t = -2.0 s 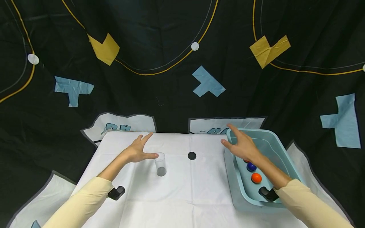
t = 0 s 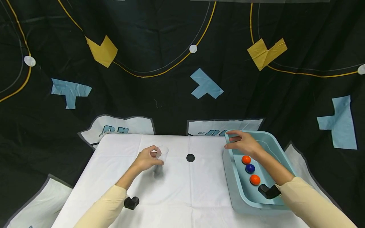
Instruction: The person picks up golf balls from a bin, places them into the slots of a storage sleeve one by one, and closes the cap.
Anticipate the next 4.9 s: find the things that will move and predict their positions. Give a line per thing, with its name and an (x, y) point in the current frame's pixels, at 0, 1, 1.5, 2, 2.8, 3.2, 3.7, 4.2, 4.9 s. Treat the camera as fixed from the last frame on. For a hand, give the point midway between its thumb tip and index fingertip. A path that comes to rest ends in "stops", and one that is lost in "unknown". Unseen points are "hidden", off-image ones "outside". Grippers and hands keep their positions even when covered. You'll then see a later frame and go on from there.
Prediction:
orange golf ball: (255, 180) (255, 180) (255, 180) (255, 180) (255, 180) (254, 180) (254, 180) (255, 170) (243, 150)
left hand: (162, 159) (167, 157) (166, 159) (166, 160) (165, 159) (165, 159) (165, 160) (166, 159) (170, 159)
right hand: (226, 140) (249, 146) (254, 161) (256, 171) (255, 174) (255, 175) (254, 175) (255, 168) (242, 148)

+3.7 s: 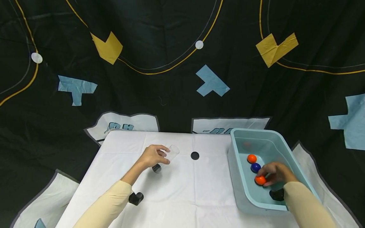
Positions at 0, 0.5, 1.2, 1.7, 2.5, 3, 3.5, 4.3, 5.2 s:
clear plastic storage sleeve: (165, 158) (166, 158) (170, 159) (176, 157) (187, 155) (188, 154) (187, 154) (183, 154) (175, 155)
orange golf ball: (260, 180) (262, 170) (250, 149) (232, 139) (205, 143) (201, 146) (199, 146) (177, 161) (168, 162)
left hand: (170, 158) (171, 157) (175, 157) (181, 157) (193, 155) (194, 154) (193, 154) (189, 154) (180, 154)
right hand: (260, 175) (261, 167) (248, 147) (230, 137) (204, 142) (199, 144) (198, 145) (211, 140) (251, 143)

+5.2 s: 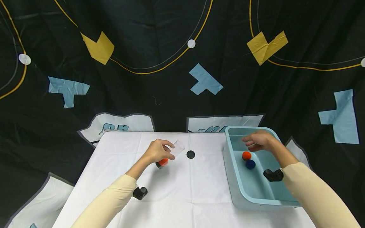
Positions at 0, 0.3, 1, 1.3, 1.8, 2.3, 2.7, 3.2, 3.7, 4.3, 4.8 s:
blue golf ball: (250, 164) (250, 164) (250, 164) (250, 164) (250, 164) (250, 165) (250, 160) (241, 144) (220, 138) (195, 146) (188, 148)
left hand: (175, 153) (173, 154) (174, 155) (174, 155) (173, 156) (173, 156) (174, 156) (176, 157) (179, 157) (182, 157) (183, 156)
right hand: (244, 140) (251, 147) unknown

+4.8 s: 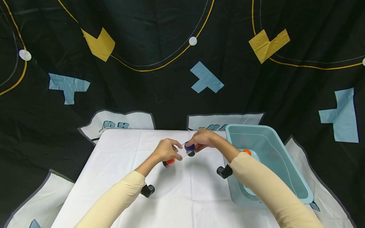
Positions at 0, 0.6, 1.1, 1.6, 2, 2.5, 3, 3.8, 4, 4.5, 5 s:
clear plastic storage sleeve: (177, 154) (177, 154) (172, 155) (170, 155) (169, 156) (169, 157) (170, 157) (171, 156) (171, 156) (175, 155) (179, 155)
orange golf ball: (170, 161) (170, 161) (165, 161) (163, 162) (162, 163) (162, 164) (163, 164) (163, 163) (164, 163) (168, 162) (172, 162)
blue golf ball: (189, 146) (178, 154) (173, 154) (171, 155) (169, 156) (170, 157) (171, 156) (171, 155) (172, 155) (176, 155) (180, 154)
orange golf ball: (247, 153) (247, 153) (247, 153) (247, 153) (247, 153) (247, 153) (246, 153) (247, 143) (244, 136) (221, 131) (199, 141)
left hand: (183, 154) (183, 154) (177, 154) (175, 155) (174, 156) (174, 156) (176, 157) (176, 156) (176, 156) (180, 155) (184, 155)
right hand: (189, 146) (191, 144) (213, 132) (241, 134) (251, 145) (253, 151) (249, 153) (246, 143) (244, 135) (220, 131) (199, 142)

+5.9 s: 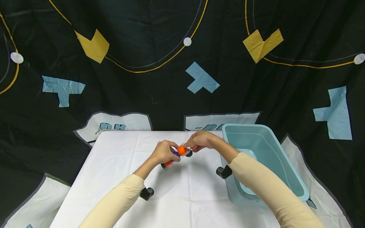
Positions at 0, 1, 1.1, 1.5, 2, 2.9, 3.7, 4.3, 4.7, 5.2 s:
clear plastic storage sleeve: (176, 156) (162, 160) (161, 160) (162, 159) (162, 159) (165, 159) (168, 160) (172, 161) (176, 163) (175, 164)
orange golf ball: (168, 163) (155, 167) (155, 167) (156, 166) (156, 166) (159, 166) (162, 168) (166, 168) (170, 171) (171, 172)
blue golf ball: (176, 155) (162, 158) (162, 158) (163, 158) (163, 158) (165, 157) (170, 159) (173, 158) (177, 162) (177, 162)
orange golf ball: (182, 150) (168, 153) (169, 153) (169, 153) (169, 153) (171, 153) (175, 155) (179, 155) (182, 158) (181, 159)
black round cap: (189, 153) (189, 153) (189, 153) (188, 152) (188, 152) (184, 143) (185, 149) (184, 149) (185, 152) (185, 153)
left hand: (181, 155) (167, 158) (167, 158) (168, 158) (168, 158) (170, 158) (174, 160) (178, 160) (181, 163) (181, 164)
right hand: (187, 146) (190, 147) (190, 148) (190, 150) (189, 153) (185, 145) (185, 152) (183, 152) (184, 156) (184, 156)

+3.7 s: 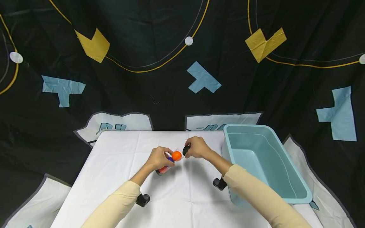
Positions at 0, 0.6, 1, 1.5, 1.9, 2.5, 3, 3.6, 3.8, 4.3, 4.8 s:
clear plastic storage sleeve: (169, 161) (173, 162) (177, 164) (176, 165) (178, 165) (177, 166) (177, 166) (176, 166) (177, 166) (177, 166) (173, 156)
orange golf ball: (163, 168) (167, 169) (171, 172) (172, 173) (173, 173) (173, 173) (173, 173) (172, 173) (173, 173) (173, 173) (171, 163)
blue golf ball: (171, 160) (174, 159) (178, 162) (178, 163) (178, 164) (177, 164) (177, 164) (176, 164) (177, 164) (178, 164) (173, 157)
orange golf ball: (176, 156) (180, 156) (183, 159) (183, 160) (183, 160) (183, 161) (182, 161) (181, 160) (182, 160) (182, 160) (174, 150)
black round cap: (186, 149) (185, 150) (187, 153) (186, 153) (187, 156) (186, 155) (185, 155) (183, 154) (185, 154) (184, 154) (175, 145)
left hand: (175, 161) (179, 161) (182, 164) (182, 165) (182, 165) (182, 166) (182, 166) (181, 165) (182, 165) (182, 165) (175, 155)

